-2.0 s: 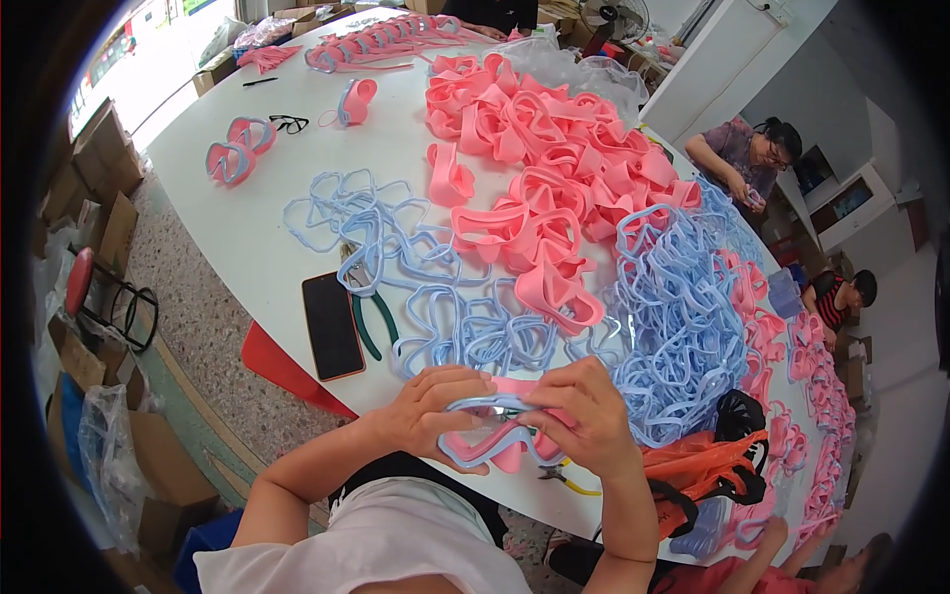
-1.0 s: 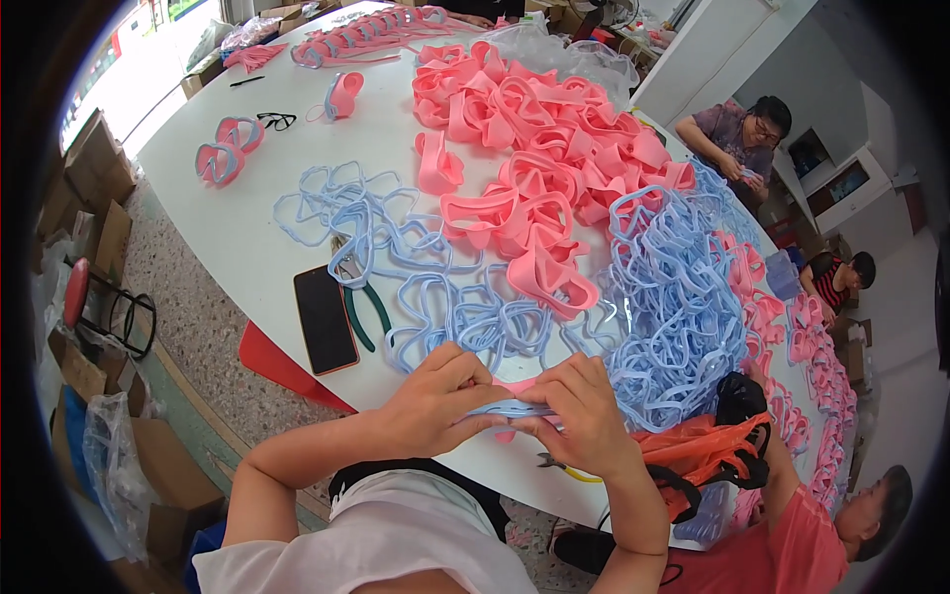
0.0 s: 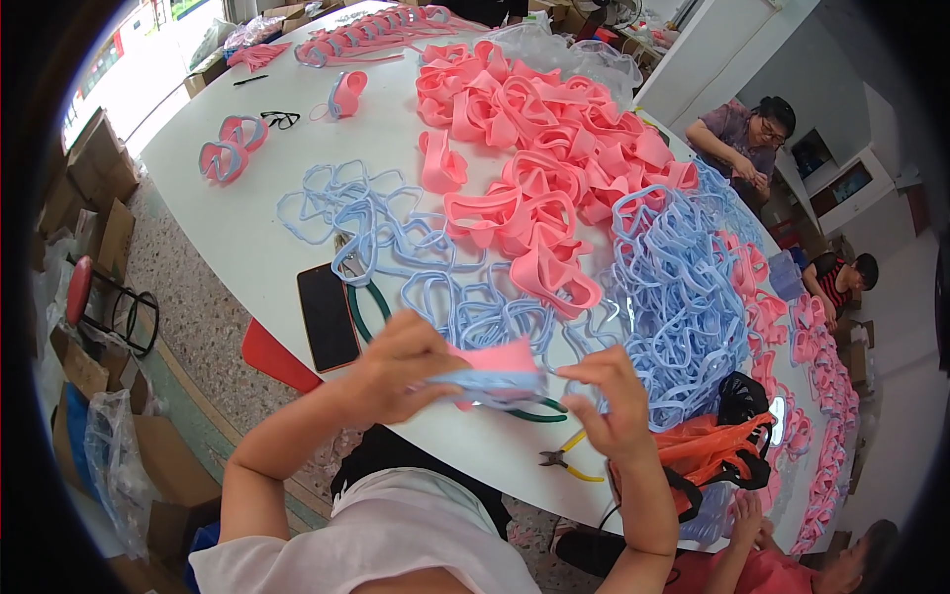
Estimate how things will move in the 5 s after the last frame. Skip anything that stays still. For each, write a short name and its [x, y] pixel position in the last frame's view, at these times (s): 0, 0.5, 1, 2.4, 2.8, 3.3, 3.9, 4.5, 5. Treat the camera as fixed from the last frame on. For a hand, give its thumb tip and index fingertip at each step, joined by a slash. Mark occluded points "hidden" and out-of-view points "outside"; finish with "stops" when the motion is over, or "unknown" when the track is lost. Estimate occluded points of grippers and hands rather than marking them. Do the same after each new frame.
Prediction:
pink and blue diving mask: [482, 377] [419, 342] [434, 357] [450, 351] [450, 352] [460, 348] [461, 350] [455, 351] [433, 329]
green-handled slip-joint pliers: [520, 407] [500, 398] [552, 363] [553, 360] [548, 365] [560, 366] [589, 356] [574, 360] [515, 407]
left hand: [452, 389]/[467, 365] [394, 356]/[400, 328] [405, 370]/[416, 341] [425, 370]/[435, 343] [431, 379]/[445, 353] [428, 379]/[443, 354] [421, 373]/[434, 347] [419, 369]/[432, 345] [383, 309]/[385, 299]
right hand: [546, 405]/[557, 380] [534, 415]/[535, 395] [606, 370]/[603, 330] [609, 351]/[607, 330] [599, 351]/[599, 338] [613, 350]/[612, 334] [636, 338]/[641, 309] [619, 343]/[620, 320] [540, 413]/[553, 394]

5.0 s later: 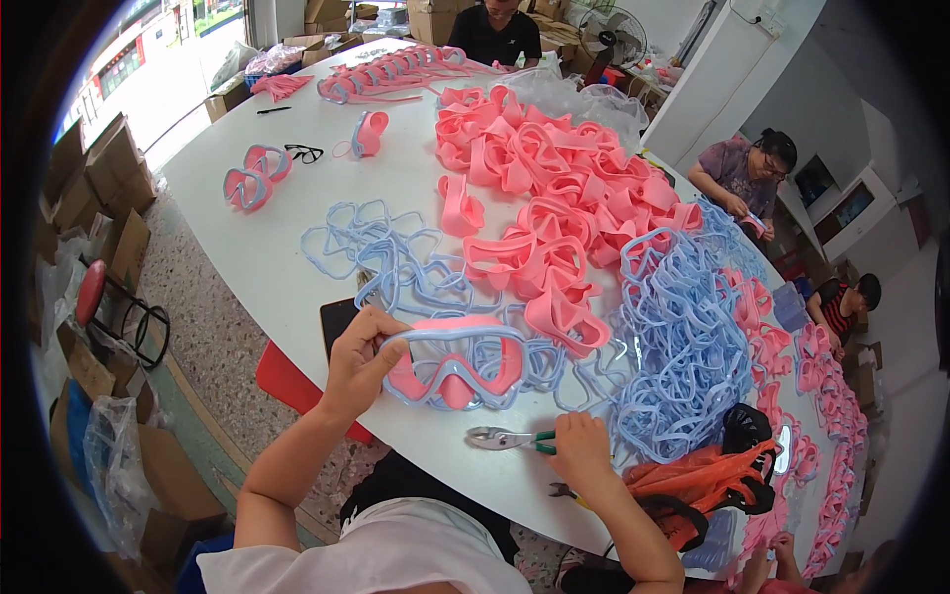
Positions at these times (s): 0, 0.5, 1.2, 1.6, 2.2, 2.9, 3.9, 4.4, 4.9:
pink and blue diving mask: [453, 364] [481, 389] [509, 384] [522, 395] [523, 401] [527, 400] [517, 388] [521, 383] [505, 361]
left hand: [406, 344]/[407, 335] [436, 371]/[439, 358] [508, 367]/[511, 349] [523, 375]/[527, 345] [523, 408]/[539, 381] [526, 381]/[532, 357] [526, 373]/[528, 345] [530, 362]/[530, 343] [469, 334]/[480, 317]
right hand: [549, 445]/[562, 427] [543, 383]/[544, 357] [545, 369]/[553, 349] [553, 384]/[562, 369] [537, 417]/[546, 395] [544, 379]/[547, 366] [545, 400]/[556, 354] [550, 378]/[564, 338] [524, 405]/[541, 381]

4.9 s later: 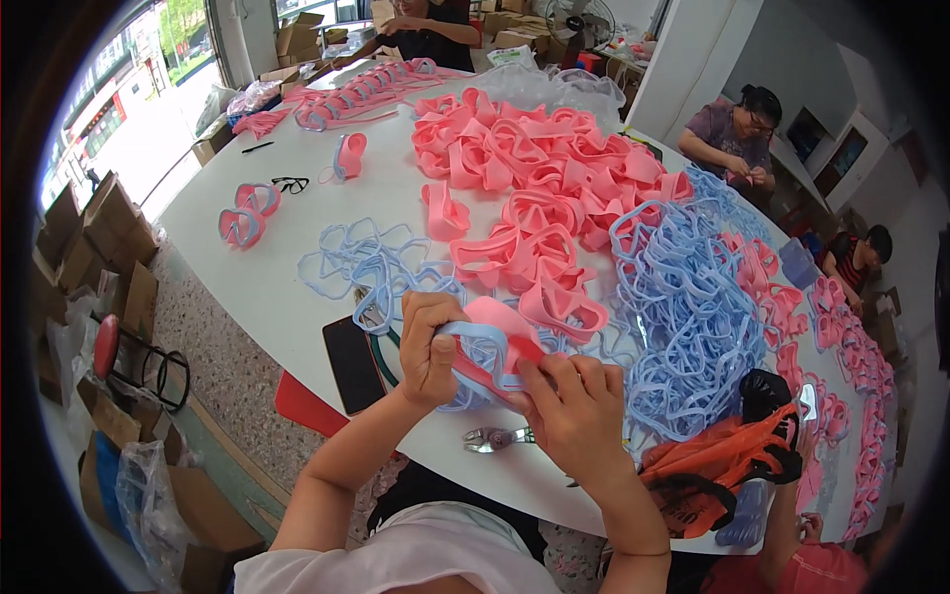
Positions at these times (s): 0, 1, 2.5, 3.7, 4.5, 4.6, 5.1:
pink and blue diving mask: [490, 356] [526, 358] [554, 358] [525, 319] [531, 354] [543, 353] [532, 344]
left hand: [447, 334]/[460, 317] [512, 378]/[517, 361] [537, 381]/[543, 348] [500, 338]/[501, 312] [521, 371]/[527, 342] [527, 372]/[533, 343] [512, 355]/[516, 334]
right hand: [517, 398]/[529, 372] [544, 384]/[549, 369] [583, 360]/[588, 336] [578, 392]/[588, 355] [541, 368]/[553, 341] [544, 365]/[556, 340] [556, 363]/[567, 334]

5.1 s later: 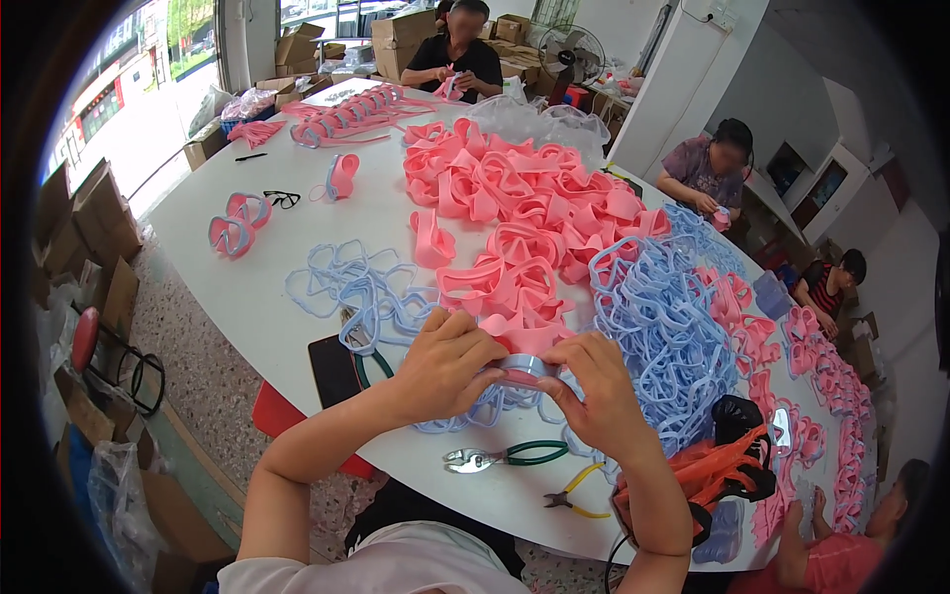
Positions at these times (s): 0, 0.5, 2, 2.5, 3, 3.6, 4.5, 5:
pink and blue diving mask: [517, 367] [508, 358] [455, 347] [466, 346] [468, 343] [455, 311] [477, 327] [487, 343]
green-handled slip-joint pliers: [503, 456] [503, 456] [565, 349] [568, 349] [569, 344] [544, 354] [581, 357] [575, 347]
left hand: [497, 377]/[502, 357] [482, 366]/[484, 350] [437, 357]/[440, 342] [445, 358]/[446, 344] [454, 352]/[449, 339] [444, 317]/[432, 305] [443, 343]/[437, 323] [466, 351]/[468, 329]
right hand: [539, 385]/[550, 359] [525, 378]/[537, 355] [597, 355]/[590, 320] [594, 341]/[596, 328] [597, 341]/[602, 332] [572, 375]/[566, 343] [597, 386]/[596, 369] [606, 353]/[604, 329]

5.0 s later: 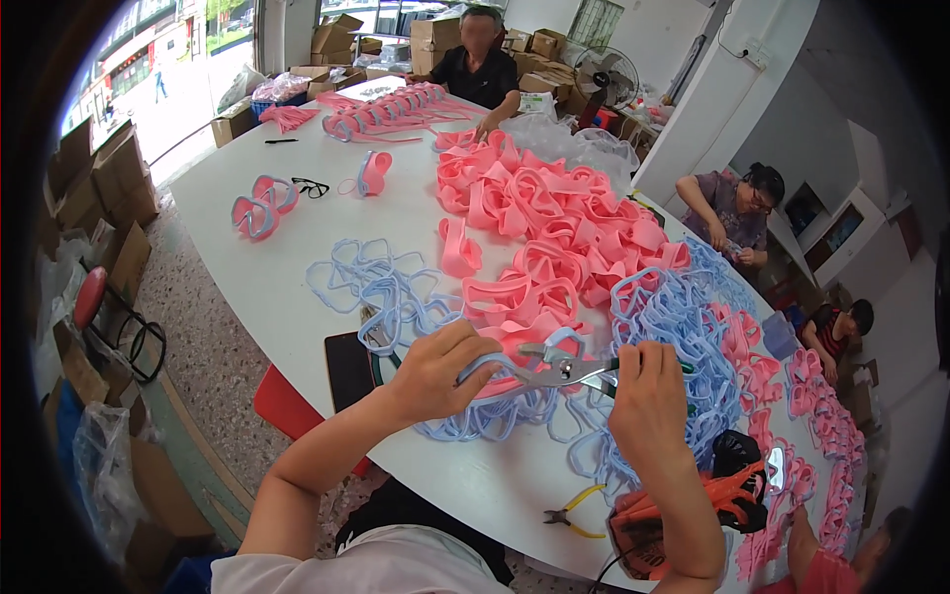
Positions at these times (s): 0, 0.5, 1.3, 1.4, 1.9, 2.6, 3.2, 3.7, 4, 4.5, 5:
pink and blue diving mask: [515, 361] [517, 381] [493, 375] [480, 366] [490, 387] [514, 451] [548, 381] [551, 393] [571, 367] [559, 350] [554, 354]
green-handled slip-joint pliers: [597, 373] [585, 378] [617, 370] [616, 379] [512, 473] stops
left hand: [493, 366]/[499, 345] [500, 377]/[510, 359] [478, 347]/[481, 337] [471, 338]/[470, 331] [481, 335]/[474, 340] [519, 401]/[524, 400] [542, 425]/[528, 346] [512, 402]/[550, 355] [537, 397]/[571, 363] [559, 399]/[557, 384] [551, 400]/[551, 393]
right hand: [625, 381]/[626, 358] [613, 368]/[617, 363] [646, 362]/[650, 349] [638, 385]/[643, 371] [533, 478]/[540, 459] [564, 424]/[529, 417] [562, 419]/[543, 394] [582, 379]/[583, 357] [617, 379]/[617, 368] [602, 398]/[613, 383] [594, 402]/[607, 386]

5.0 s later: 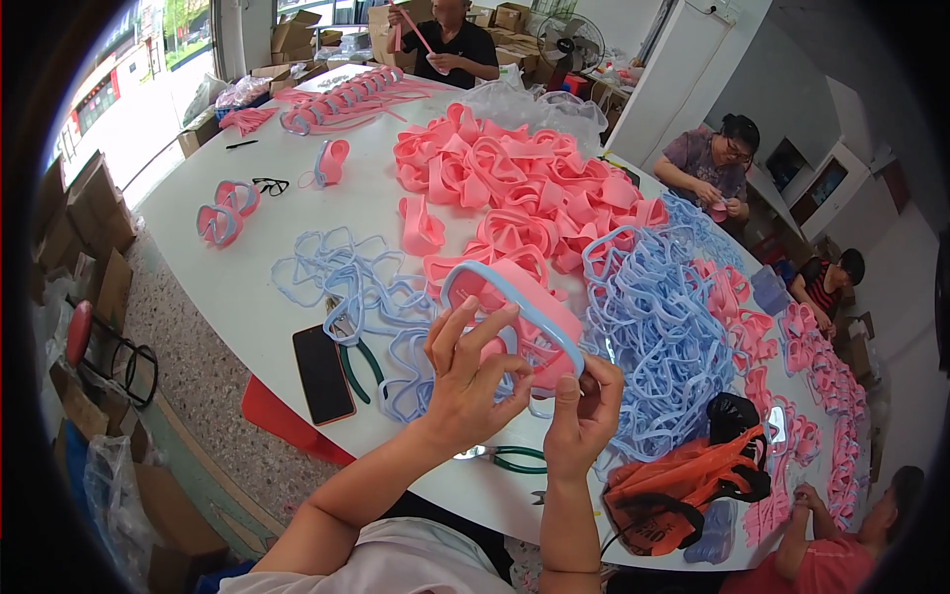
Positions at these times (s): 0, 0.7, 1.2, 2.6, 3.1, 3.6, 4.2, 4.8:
pink and blue diving mask: [514, 327] [507, 321] [532, 311] [537, 362] [482, 346] [430, 336] [448, 362] [450, 365]
green-handled slip-joint pliers: [494, 454] [494, 454] [494, 454] [494, 454] [491, 455] [535, 433] [548, 379] [573, 365]
left hand: [517, 377]/[515, 369] [524, 379]/[531, 375] [515, 392]/[537, 378] [495, 390]/[495, 362] [453, 377]/[449, 355] [415, 371]/[409, 350] [435, 393]/[442, 378] [444, 397]/[440, 378]
right hand: [562, 376]/[576, 358] [550, 375]/[567, 356] [579, 369]/[593, 352] [578, 395]/[601, 387] [502, 461]/[506, 431] [550, 428]/[548, 413] [568, 363]/[573, 348] [588, 340]/[593, 335]

